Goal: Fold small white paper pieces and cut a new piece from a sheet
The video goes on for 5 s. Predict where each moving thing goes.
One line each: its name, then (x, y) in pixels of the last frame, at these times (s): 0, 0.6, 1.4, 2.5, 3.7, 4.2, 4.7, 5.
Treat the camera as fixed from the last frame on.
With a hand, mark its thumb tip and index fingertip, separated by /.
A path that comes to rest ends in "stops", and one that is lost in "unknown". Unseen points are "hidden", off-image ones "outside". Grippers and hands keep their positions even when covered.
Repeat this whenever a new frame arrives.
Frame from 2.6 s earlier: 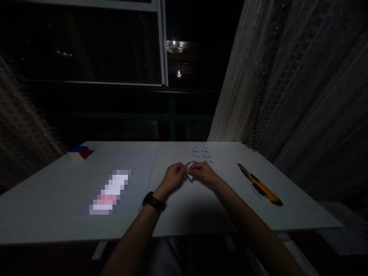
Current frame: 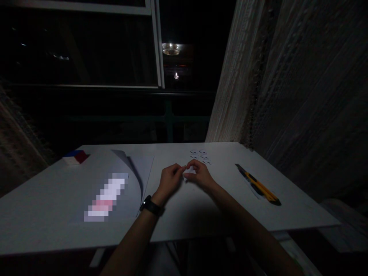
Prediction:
small folded white paper: (186, 173) (188, 171) (188, 171) (189, 173) (189, 175) (185, 166) (191, 166) (190, 166)
right hand: (184, 175)/(189, 169) (185, 172)/(188, 165) (185, 174)/(186, 167) (184, 176)/(184, 168) (184, 183)/(183, 168) (186, 177)/(189, 156) (187, 173)/(190, 159) (185, 173)/(187, 160)

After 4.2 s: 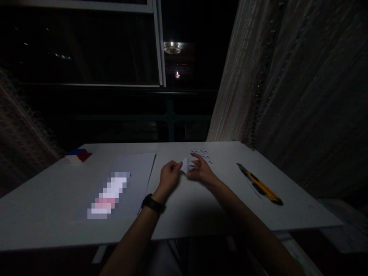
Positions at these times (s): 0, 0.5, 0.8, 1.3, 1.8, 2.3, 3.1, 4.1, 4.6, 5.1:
small folded white paper: (187, 166) (192, 165) (191, 165) (188, 167) (186, 169) (185, 168) (186, 176) stops
left hand: (182, 164)/(180, 171) (187, 166)/(186, 175) (185, 167)/(184, 174) (184, 166)/(184, 173) (183, 165)/(181, 172) (181, 163)/(180, 171) (185, 167)/(185, 167) (186, 167)/(184, 164) (186, 167)/(184, 164) (186, 166)/(183, 167)
right hand: (187, 176)/(190, 155) (188, 172)/(191, 158) (186, 172)/(189, 159) (189, 166)/(187, 162) (188, 166)/(186, 162) (186, 172)/(185, 163) (186, 172)/(186, 164) (187, 169)/(187, 166) stops

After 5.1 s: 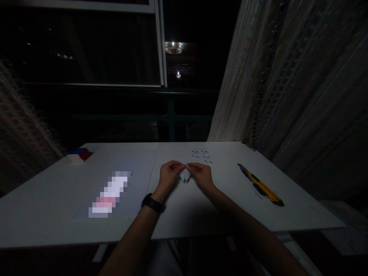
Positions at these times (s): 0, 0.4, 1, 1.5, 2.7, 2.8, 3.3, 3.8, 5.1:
small folded white paper: (185, 174) (189, 175) (188, 175) (188, 178) (188, 179) (188, 179) (186, 166) (189, 168) (187, 164)
left hand: (186, 166)/(183, 167) (188, 171)/(186, 170) (187, 170)/(183, 170) (187, 169)/(185, 164) (188, 175)/(187, 175) (188, 175)/(187, 175) (182, 163)/(180, 162) (188, 172)/(186, 170) (185, 167)/(185, 175)
right hand: (187, 168)/(187, 166) (189, 167)/(189, 165) (188, 168)/(187, 165) (188, 170)/(187, 169) (184, 182)/(183, 173) (183, 182)/(183, 173) (187, 174)/(188, 161) (190, 171)/(190, 160) (187, 167)/(191, 158)

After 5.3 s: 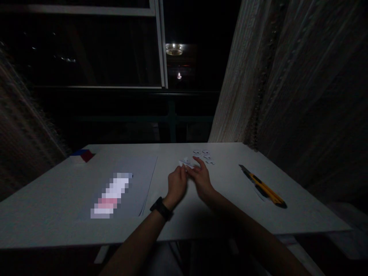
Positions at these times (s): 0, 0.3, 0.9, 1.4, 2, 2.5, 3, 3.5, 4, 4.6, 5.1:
small folded white paper: (186, 163) (182, 160) (183, 160) (184, 160) (185, 161) (188, 162) (190, 167) (187, 168) (184, 171) (183, 171) (185, 168)
left hand: (184, 168)/(186, 174) (180, 167)/(182, 173) (181, 167)/(183, 173) (182, 168)/(184, 174) (180, 166)/(183, 172) (184, 166)/(185, 173) (187, 166)/(187, 174) (184, 164)/(184, 166) (182, 164)/(182, 167) (187, 167)/(183, 164) (184, 164)/(181, 160)
right hand: (187, 168)/(194, 158) (184, 165)/(189, 157) (184, 166)/(192, 157) (186, 166)/(191, 159) (186, 168)/(191, 157) (186, 166)/(192, 157) (193, 163)/(194, 160) (191, 167)/(190, 164) (190, 176)/(188, 169) (189, 177)/(188, 169) (190, 173)/(190, 169)

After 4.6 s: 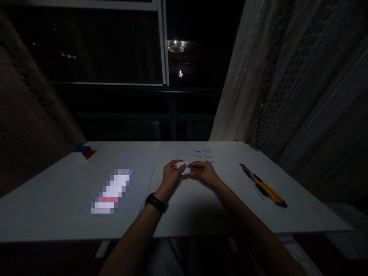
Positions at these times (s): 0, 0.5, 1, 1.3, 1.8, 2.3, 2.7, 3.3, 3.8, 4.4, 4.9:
small folded white paper: (183, 169) (185, 166) (185, 165) (186, 166) (187, 169) (192, 170) (190, 166) (189, 165) (189, 163) (189, 165) (189, 166)
left hand: (188, 165)/(184, 162) (185, 162)/(181, 158) (189, 165)/(182, 159) (189, 167)/(182, 159) (191, 171)/(185, 161) (191, 171)/(188, 168) (191, 168)/(188, 165) (188, 167)/(187, 163) (189, 168)/(189, 163) (190, 171)/(188, 168) (190, 172)/(189, 168)
right hand: (190, 175)/(188, 167) (191, 171)/(190, 167) (191, 171)/(191, 165) (191, 169)/(190, 167) (192, 169)/(190, 162) (196, 166)/(193, 166) (192, 169)/(193, 163) (193, 167)/(192, 164) (192, 168)/(191, 164) (192, 172)/(191, 167) (193, 172)/(192, 168)

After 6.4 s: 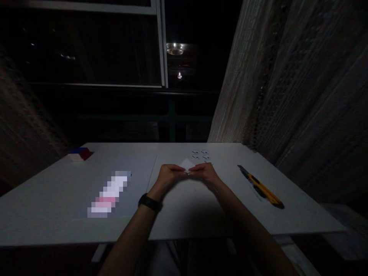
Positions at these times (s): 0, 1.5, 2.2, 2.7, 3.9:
left hand: (187, 174)/(184, 171) (187, 172)/(184, 170) (188, 170)/(184, 165) (186, 167)/(182, 165) (187, 169)/(177, 161)
right hand: (190, 175)/(190, 170) (189, 172)/(191, 170) (189, 170)/(192, 169) (187, 168)/(191, 168) (186, 169)/(195, 168)

